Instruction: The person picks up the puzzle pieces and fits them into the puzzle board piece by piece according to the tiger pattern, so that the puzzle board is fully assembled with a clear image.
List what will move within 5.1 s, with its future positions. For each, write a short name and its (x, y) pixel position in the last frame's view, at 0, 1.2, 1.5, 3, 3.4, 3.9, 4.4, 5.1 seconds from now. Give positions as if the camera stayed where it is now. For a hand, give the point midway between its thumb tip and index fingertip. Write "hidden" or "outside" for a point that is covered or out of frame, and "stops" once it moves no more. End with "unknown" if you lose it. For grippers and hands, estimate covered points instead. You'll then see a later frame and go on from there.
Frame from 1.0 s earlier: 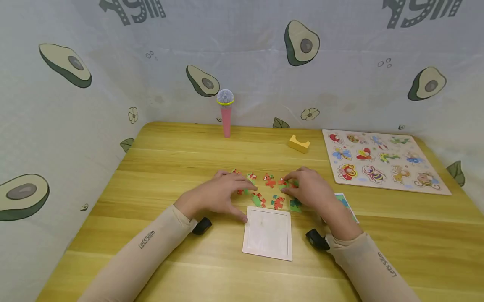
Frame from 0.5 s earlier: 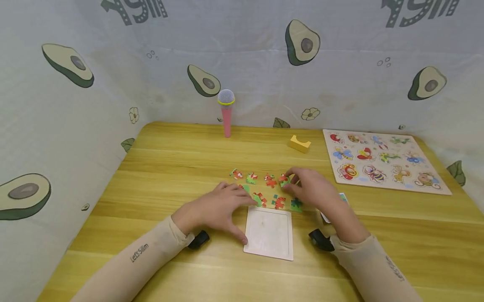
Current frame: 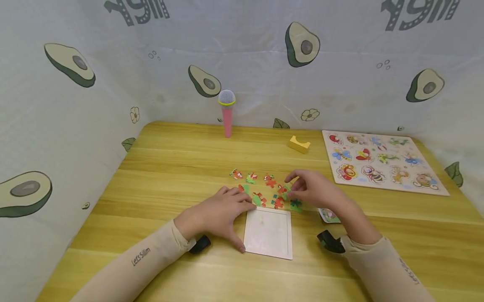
green and orange tiger-ear corner puzzle piece: (284, 190) (280, 218) (280, 218) (257, 216) stops
right hand: (296, 191) (287, 220) (289, 222) (267, 219) (267, 219) (266, 219) (266, 219) (269, 215)

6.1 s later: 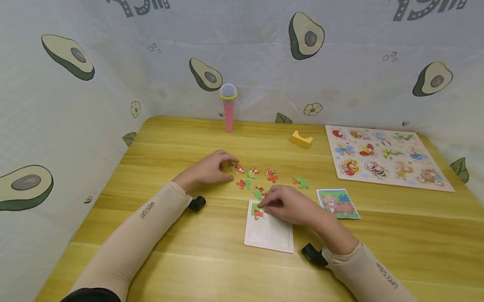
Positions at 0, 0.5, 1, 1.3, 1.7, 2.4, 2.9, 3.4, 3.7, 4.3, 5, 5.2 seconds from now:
orange tiger-face edge puzzle piece: (238, 169) (238, 170) (238, 170) (237, 170) (239, 173) (251, 206) (254, 224) (254, 227) (254, 228) (258, 224) stops
left hand: (245, 170) (245, 170) (243, 171) (242, 171) (244, 175) (254, 208) (257, 227) (257, 231) (258, 231) (262, 228) stops

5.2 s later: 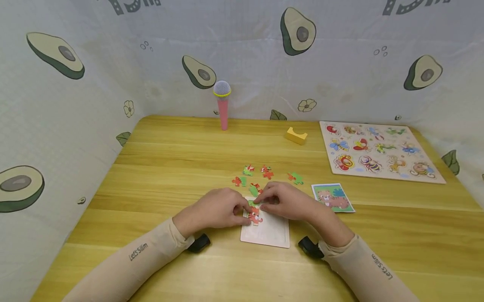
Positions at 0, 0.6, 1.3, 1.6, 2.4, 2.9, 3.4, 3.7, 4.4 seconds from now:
right hand: (267, 209) (267, 209) (266, 211) (266, 213) (265, 213) (267, 213) (268, 212) (268, 213) (269, 195)

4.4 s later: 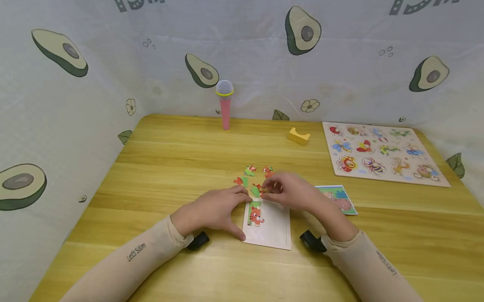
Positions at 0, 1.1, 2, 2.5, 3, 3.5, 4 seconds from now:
green tiger-paw corner puzzle piece: (250, 170) (249, 171) (251, 171) (257, 168) (268, 177) (262, 207) (256, 224)
right hand: (271, 196) (260, 173) (262, 175) (268, 172) (280, 184) (275, 212) (269, 229)

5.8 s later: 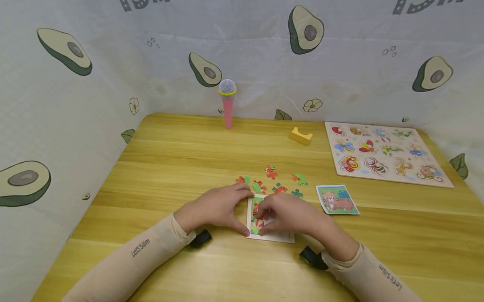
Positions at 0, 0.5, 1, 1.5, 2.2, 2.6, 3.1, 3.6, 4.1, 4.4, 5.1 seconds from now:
right hand: (268, 230) (268, 230) (267, 227) (268, 225) (271, 214) stops

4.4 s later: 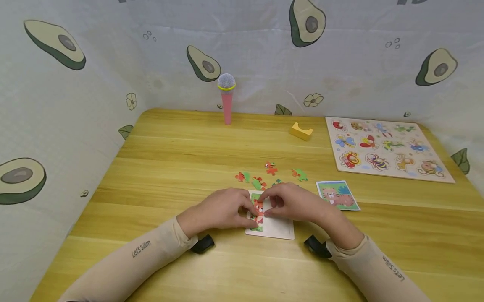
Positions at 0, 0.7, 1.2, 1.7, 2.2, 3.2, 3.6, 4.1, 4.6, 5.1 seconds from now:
orange tiger-body center puzzle piece: (271, 169) (271, 169) (271, 169) (271, 169) (271, 169) (271, 169) (270, 169) (271, 169) (271, 171) (277, 180)
left hand: (266, 225) (264, 225) (260, 218) (260, 218) (260, 213) stops
right hand: (271, 212) (272, 212) (274, 212) (274, 212) (275, 211) (285, 169) (283, 168) (283, 169) (283, 171) (290, 183)

